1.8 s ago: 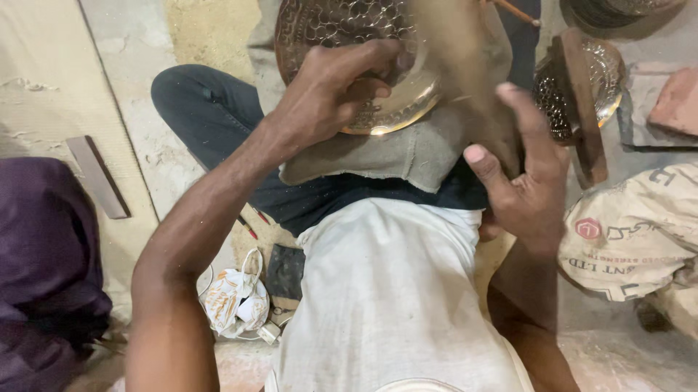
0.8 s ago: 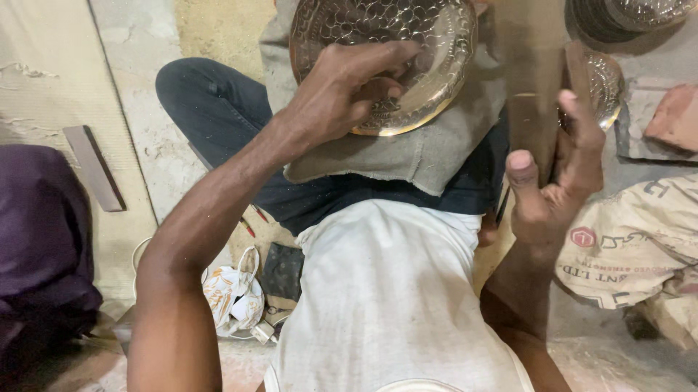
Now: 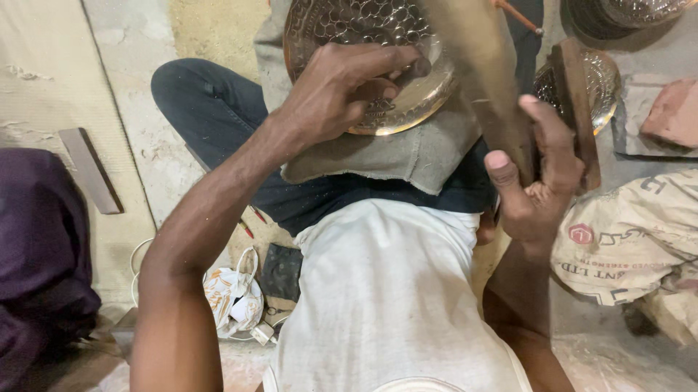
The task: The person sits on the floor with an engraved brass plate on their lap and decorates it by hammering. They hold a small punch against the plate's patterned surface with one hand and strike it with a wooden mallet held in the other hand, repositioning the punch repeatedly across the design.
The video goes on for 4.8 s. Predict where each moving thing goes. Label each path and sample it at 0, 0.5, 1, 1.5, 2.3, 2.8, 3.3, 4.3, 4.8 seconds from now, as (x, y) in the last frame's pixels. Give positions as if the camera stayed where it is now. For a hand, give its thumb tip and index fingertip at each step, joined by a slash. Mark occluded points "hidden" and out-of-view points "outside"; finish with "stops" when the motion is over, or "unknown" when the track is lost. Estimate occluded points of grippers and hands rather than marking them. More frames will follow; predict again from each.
wooden mallet stick: (485, 71) (519, 14) (432, 41) (368, 63) (335, 28) (351, 44) (371, 14) (422, 10) (421, 21)
small metal punch: (417, 69) (327, 55) (330, 89) (340, 103) (335, 88) (340, 100) (357, 85) (362, 78) (366, 75)
left hand: (370, 87)/(414, 55) (350, 79)/(337, 38) (360, 110)/(346, 77) (350, 108)/(349, 84) (347, 105)/(345, 94) (348, 110)/(346, 87) (354, 109)/(365, 70) (360, 103)/(365, 71) (358, 101)/(367, 69)
right hand: (476, 149)/(516, 101) (467, 72)/(501, 47) (452, 119)/(482, 65) (433, 92)/(409, 10) (440, 95)/(424, 29) (431, 88)/(418, 16) (449, 92)/(461, 6) (455, 83)/outside (460, 95)/(467, 15)

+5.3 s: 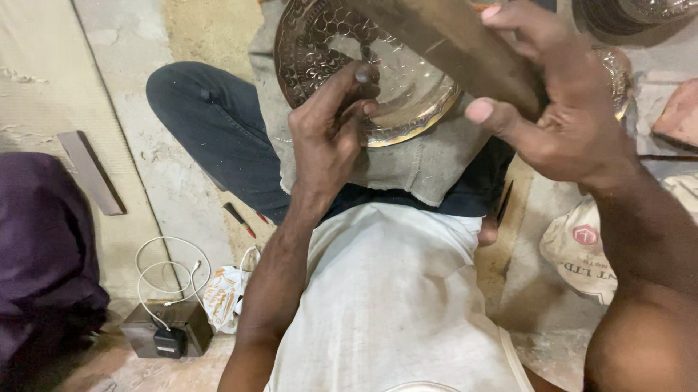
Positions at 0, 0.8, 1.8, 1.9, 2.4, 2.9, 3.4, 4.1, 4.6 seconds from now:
wooden mallet stick: (447, 41) (463, 75) (495, 68) (491, 78) (425, 74) (438, 72) (474, 77) hidden hidden
small metal punch: (362, 78) (396, 77) (383, 77) (384, 76) (381, 88) (386, 87) (390, 84) (372, 88) (377, 87)
left hand: (361, 105)/(365, 73) (384, 114)/(395, 76) (380, 103)/(379, 67) (381, 104)/(381, 73) (381, 98)/(383, 67) (382, 105)/(385, 83) (378, 107)/(386, 90) (390, 101)/(380, 72) (379, 105)/(391, 81)
right hand: (464, 110)/(482, 36) (477, 144)/(519, 84) (494, 122)/(526, 52) (489, 124)/(520, 42) (496, 127)/(525, 69) (486, 132)/(501, 70) (475, 133)/(495, 78) unknown

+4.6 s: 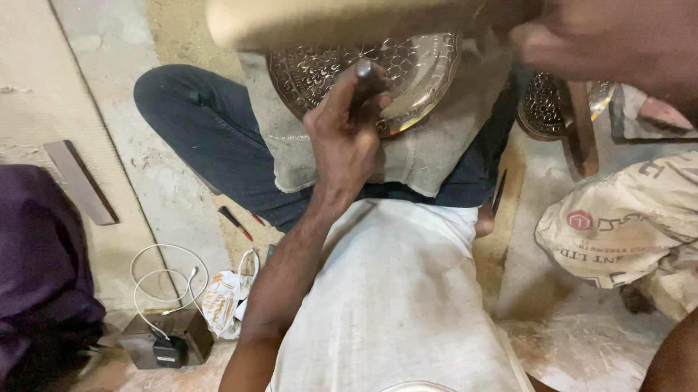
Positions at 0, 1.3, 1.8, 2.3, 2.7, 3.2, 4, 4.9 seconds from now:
wooden mallet stick: hidden (379, 11) (356, 11) (374, 17) (409, 18) (395, 54) (404, 45) (398, 37)
small metal punch: (364, 78) (362, 77) (371, 77) (372, 77) (373, 77) (366, 95) (364, 85) (362, 78)

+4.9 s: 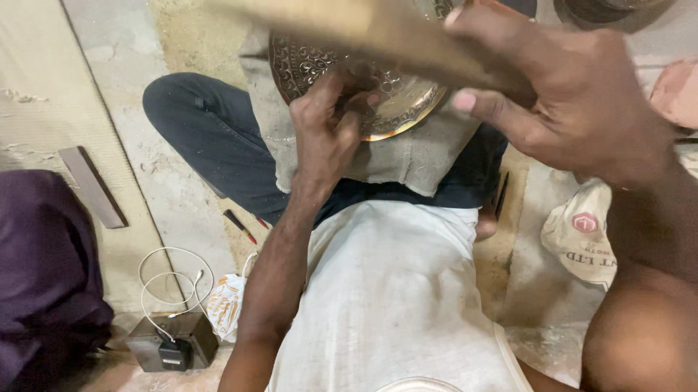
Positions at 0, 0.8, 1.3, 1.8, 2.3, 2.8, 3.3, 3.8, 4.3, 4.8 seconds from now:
wooden mallet stick: (382, 35) (392, 54) (394, 51) (392, 45) (390, 48) (413, 45) (437, 51) (437, 62) (401, 65) (422, 66)
small metal punch: (358, 78) (357, 82) (358, 81) (358, 78) (359, 74) (368, 71) (371, 66) (373, 69) (364, 80) (368, 69)
right hand: (456, 91)/(461, 8) (461, 118)/(466, 49) (470, 118)/(469, 50) (460, 115)/(465, 50) (468, 112)/(474, 45) (455, 118)/(491, 43) (462, 122)/(494, 59) (457, 125)/(491, 54) (457, 132)/(486, 73) (459, 135)/(486, 79)

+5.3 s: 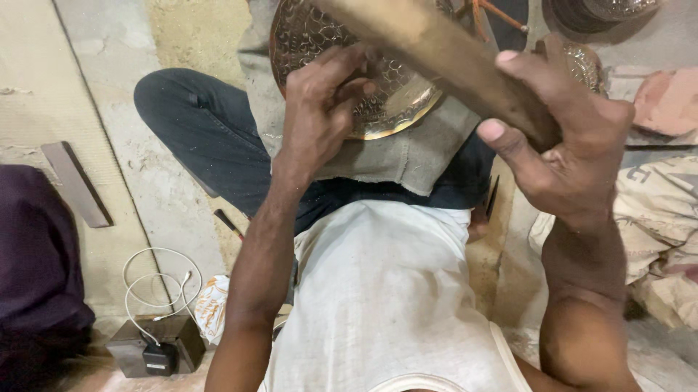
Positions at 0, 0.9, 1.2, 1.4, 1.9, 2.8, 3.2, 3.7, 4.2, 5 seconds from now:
wooden mallet stick: (442, 52) (478, 58) (428, 68) (429, 66) (465, 74) (508, 82) (478, 75) (433, 67) (464, 72) (469, 66)
small metal punch: (369, 59) (388, 55) (376, 63) (375, 62) (387, 58) (386, 52) (382, 51) (373, 59) (378, 44) (379, 39)
left hand: (364, 80)/(375, 61) (372, 79)/(381, 52) (372, 82)/(379, 61) (375, 77)/(387, 53) (370, 80)/(389, 44) (375, 77)/(383, 43) (373, 73)/(381, 40) (375, 73)/(382, 44) (371, 71)/(381, 45) (365, 70)/(382, 30)
right hand: (468, 123)/(500, 59) (459, 119)/(509, 64) (446, 138)/(484, 78) (456, 138)/(492, 81) (461, 146)/(503, 90) (479, 144)/(518, 84) (470, 132)/(521, 82) (462, 132)/(497, 80) (464, 134)/(503, 80) (472, 133)/(525, 78)

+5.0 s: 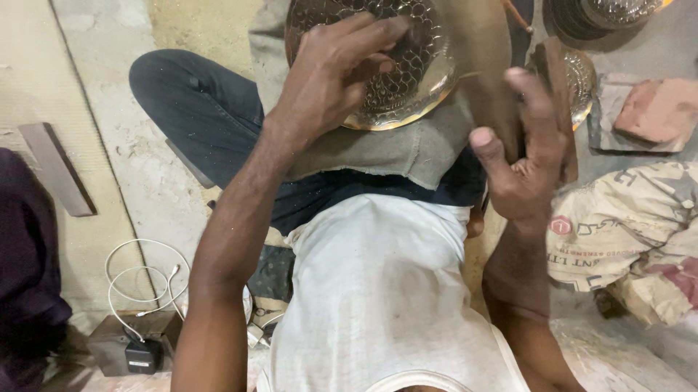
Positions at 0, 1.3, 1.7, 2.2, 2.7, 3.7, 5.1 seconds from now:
wooden mallet stick: (491, 60) (447, 52) (518, 56) (513, 43) (452, 37) (365, 20) (392, 5)
small metal punch: (399, 29) hidden (395, 28) (333, 16) (315, 5) (339, 70) (345, 56)
left hand: (381, 61)/(404, 20) (379, 57)/(389, 22) (380, 54)/(390, 23) (348, 45)/(339, 2) (342, 25)/outside (346, 75)/(344, 43) (338, 83)/(353, 49)
right hand: (491, 127)/(545, 75) (476, 123)/(525, 67) (492, 111)/(540, 54) (469, 72)/(511, 43) (440, 96)/(473, 71) (452, 92)/(454, 12) (465, 98)/(474, 23)

